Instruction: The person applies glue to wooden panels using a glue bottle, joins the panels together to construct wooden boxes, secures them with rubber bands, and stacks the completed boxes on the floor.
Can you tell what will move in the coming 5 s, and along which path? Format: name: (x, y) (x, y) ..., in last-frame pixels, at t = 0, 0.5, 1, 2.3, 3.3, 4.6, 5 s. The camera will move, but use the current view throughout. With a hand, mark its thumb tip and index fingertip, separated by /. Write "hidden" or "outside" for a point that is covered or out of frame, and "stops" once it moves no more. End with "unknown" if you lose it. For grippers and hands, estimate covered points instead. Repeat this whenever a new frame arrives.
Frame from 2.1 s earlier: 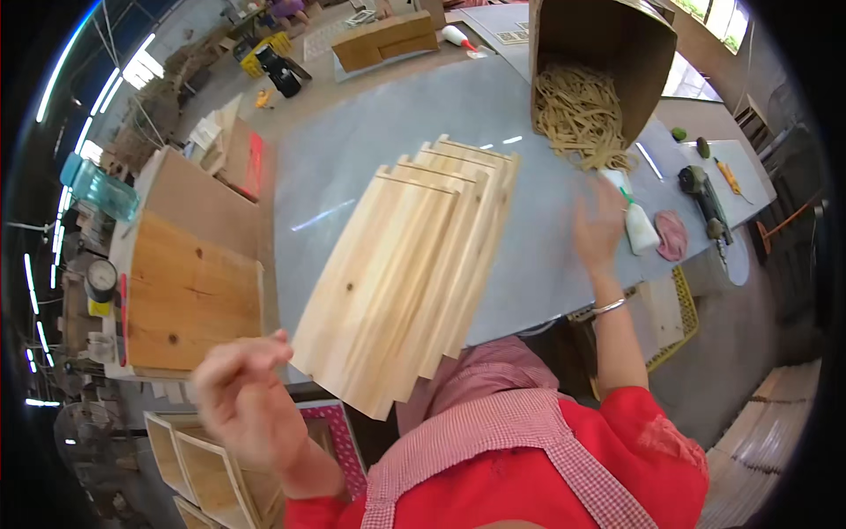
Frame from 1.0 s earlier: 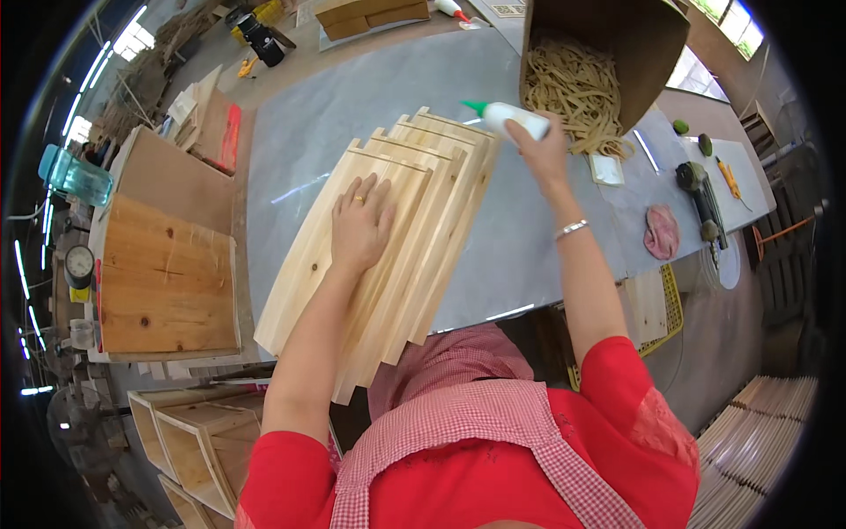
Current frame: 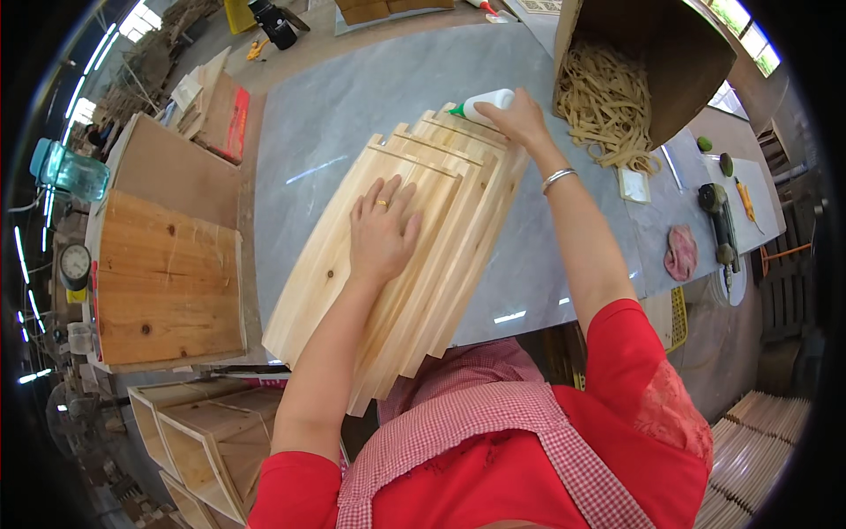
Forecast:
white glue bottle with green nozzle: (485, 106) (495, 107) (566, 137) (449, 128) (446, 146) (517, 211) (539, 211)
left hand: (416, 216)/(411, 186) (414, 215)/(409, 187) (417, 214)/(409, 186) (419, 212)/(394, 182) (411, 207)/(385, 182) (411, 211)/(387, 184) (396, 235)/(383, 197)
right hand: (481, 110)/(507, 99) (494, 104)/(512, 95) (560, 132)/(577, 130) (451, 121)/(480, 118) (450, 136)/(475, 131) (524, 210)/(537, 209) (553, 208)/(556, 211)

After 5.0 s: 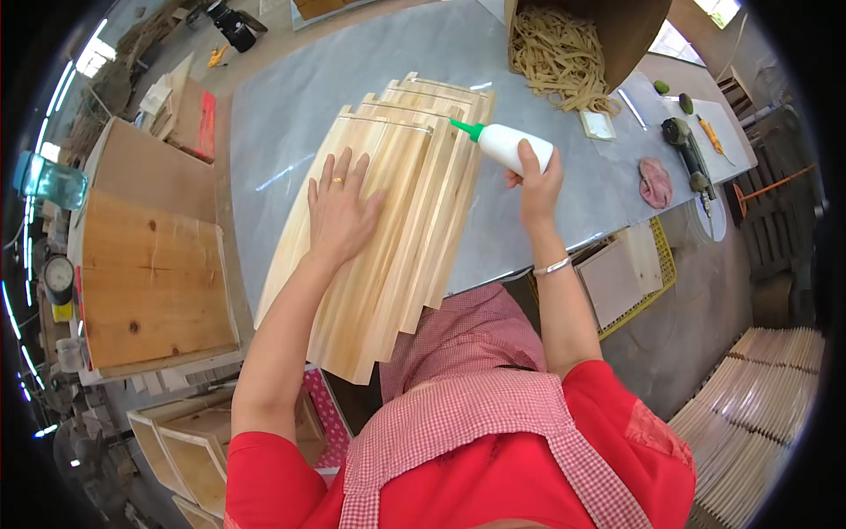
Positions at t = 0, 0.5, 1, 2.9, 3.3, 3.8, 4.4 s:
white glue bottle with green nozzle: (510, 147) (492, 142) (473, 219) (507, 145) (469, 291) (442, 345) (532, 128)
right hand: (523, 143)/(526, 149) (500, 137)/(509, 143) (478, 218)/(494, 205) (513, 137)/(526, 142) (473, 292)/(489, 268) (448, 347)/(457, 318) (541, 123)/(548, 132)

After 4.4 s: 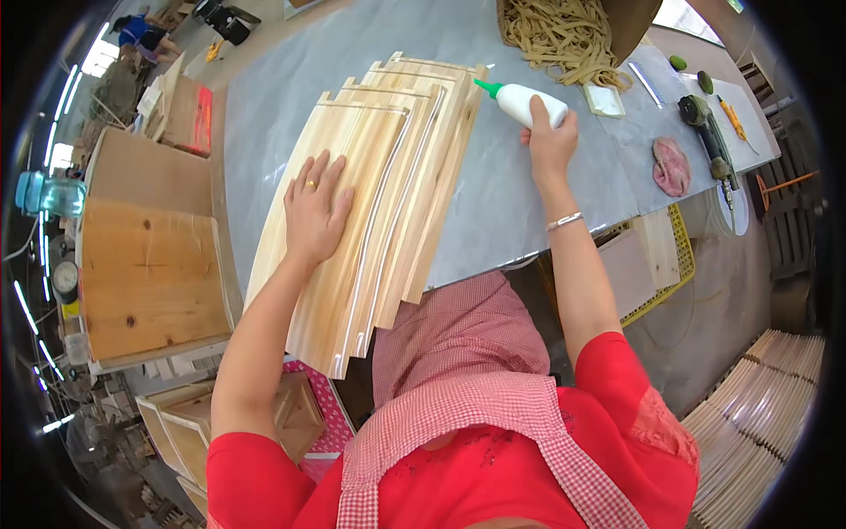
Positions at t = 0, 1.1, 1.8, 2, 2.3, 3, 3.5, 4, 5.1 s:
white glue bottle with green nozzle: (526, 104) (448, 331) (536, 109) (532, 88) (531, 84) (499, 232) (480, 294) (602, 187) (635, 154)
wooden panel with one small knot: (330, 231) (330, 231) (330, 231) (330, 231) (330, 231) (330, 231) (330, 231) (330, 231) (331, 215)
right hand: (535, 98)/(545, 109) (454, 329)/(472, 300) (545, 104)/(553, 115) (536, 80)/(550, 95) (533, 78)/(551, 91) (505, 229)/(525, 216) (486, 298)/(502, 279) (601, 205)/(623, 196) (520, 152)/(523, 142)

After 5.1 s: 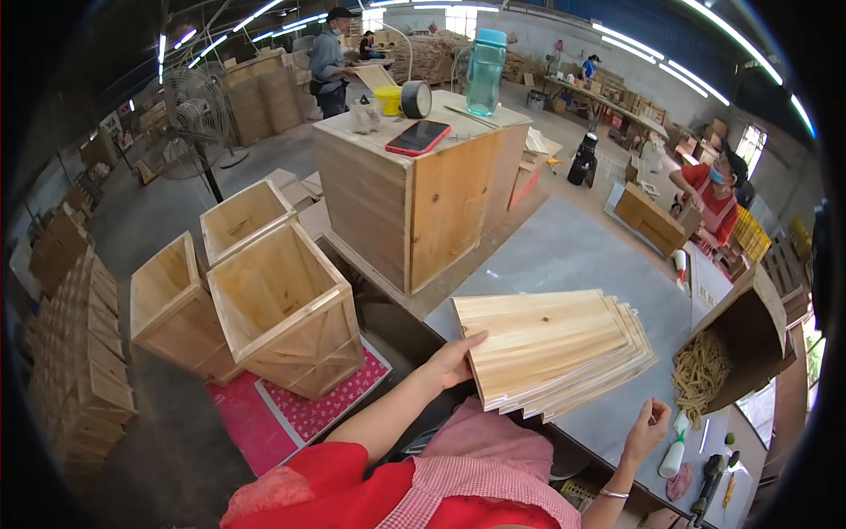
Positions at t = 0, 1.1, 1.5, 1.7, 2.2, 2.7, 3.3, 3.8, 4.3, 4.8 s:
wooden panel with one small knot: (545, 337) (540, 238) (546, 216) (557, 236) (524, 253) (512, 250) (502, 249) (500, 263) (522, 290) (507, 296)
wooden panel with large dark knots: (566, 377) (583, 281) (775, 256) (788, 274) (769, 331) (773, 316) stops
wooden panel with long dark streak: (584, 385) (584, 385) (584, 385) (584, 385) (584, 385) (590, 347) (545, 279) (530, 280) stops
wooden panel with three small knots: (601, 389) (601, 389) (601, 389) (601, 389) (601, 389) (601, 389) (601, 389) (591, 356) (594, 389) (591, 389)
left hand: (483, 335)/(488, 337) (452, 305)/(488, 294) (485, 296)/(509, 281) (514, 295)/(535, 284) (491, 293)/(518, 277) (458, 306)/(479, 291) (433, 325)/(466, 302) (447, 336)/(477, 313) (484, 357)/(494, 330) (491, 369)/(474, 336)
right hand: (649, 405)/(652, 403) (591, 327)/(595, 320) (796, 302)/(801, 296) (795, 311)/(797, 299) (755, 336)/(763, 330) (515, 380)/(528, 356) (472, 306)/(474, 298) (530, 329)/(538, 322) (531, 442)/(553, 404) (545, 446)/(557, 408)

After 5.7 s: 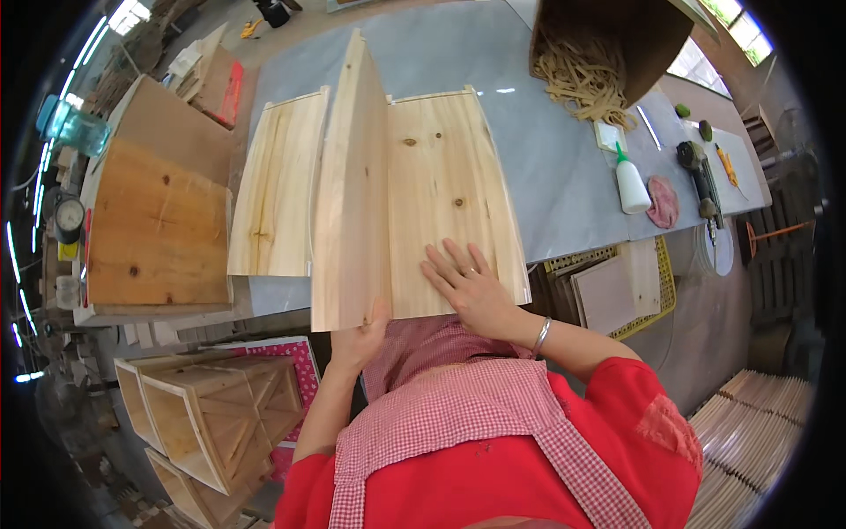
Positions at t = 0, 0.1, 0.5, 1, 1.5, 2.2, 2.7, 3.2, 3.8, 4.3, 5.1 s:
wooden panel with one small knot: (354, 185) (347, 192) (323, 193) (321, 191) (340, 182) (344, 188) (346, 191) (351, 196) (360, 182) (353, 176) (351, 184)
wooden panel with large dark knots: (694, 13) (694, 13) (694, 13) (694, 13) (694, 13) (694, 13) (694, 13) (694, 13) (694, 13) outside (601, 124)
thin square plywood sheet: (604, 294) (604, 294) (604, 294) (605, 288) (608, 291) (491, 88) (419, 73) (417, 67) stops
left hand: (376, 305)/(368, 287) (364, 305)/(356, 290) (342, 296)/(327, 283) (343, 297)/(328, 283) (365, 292)/(347, 268) (372, 300)/(363, 281) (373, 309)/(364, 293) (382, 316)/(371, 301) (385, 320)/(375, 299) (345, 323)/(337, 282) (367, 35)/(355, 23)
right hand: (460, 299)/(429, 265) (454, 307)/(430, 268) (663, 194)/(664, 188) (582, 309)/(608, 297) (594, 317)/(601, 309) (560, 100)/(557, 90) (450, 56)/(452, 53) (422, 56)/(429, 45) (420, 57)/(426, 52) outside (601, 251)/(621, 232)

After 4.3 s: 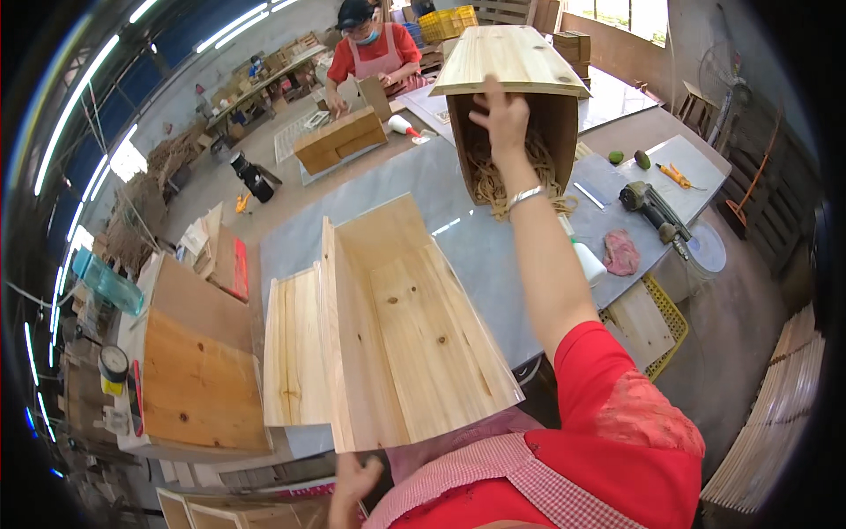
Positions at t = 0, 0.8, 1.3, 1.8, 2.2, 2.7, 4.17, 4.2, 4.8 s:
wooden panel with one small knot: (354, 337) (356, 342) (364, 345) (366, 348) (358, 347) (329, 364) stops
wooden panel with large dark knots: (509, 61) (527, 232) (505, 273) (498, 283) (495, 283) (485, 276) (466, 336) stops
wooden panel with long dark streak: (296, 346) (296, 346) (296, 346) (296, 346) (296, 346) (296, 346) (202, 399) (189, 392) (372, 309)
left hand: (373, 453)/(360, 422) (337, 216)/(326, 203) (357, 213)/(346, 229) (361, 209)/(347, 228) (363, 209)/(349, 227) (333, 229)/(322, 231) (276, 449)/(244, 431) (273, 448)/(242, 428) (418, 435)/(369, 407)
right hand: (486, 81)/(489, 79) (562, 336)/(576, 311) (538, 362)/(543, 348) (531, 384)/(534, 369) (528, 389)/(531, 370) (533, 383)/(541, 356) (563, 396)/(571, 366) (552, 407)/(557, 385) (492, 355)/(445, 344)

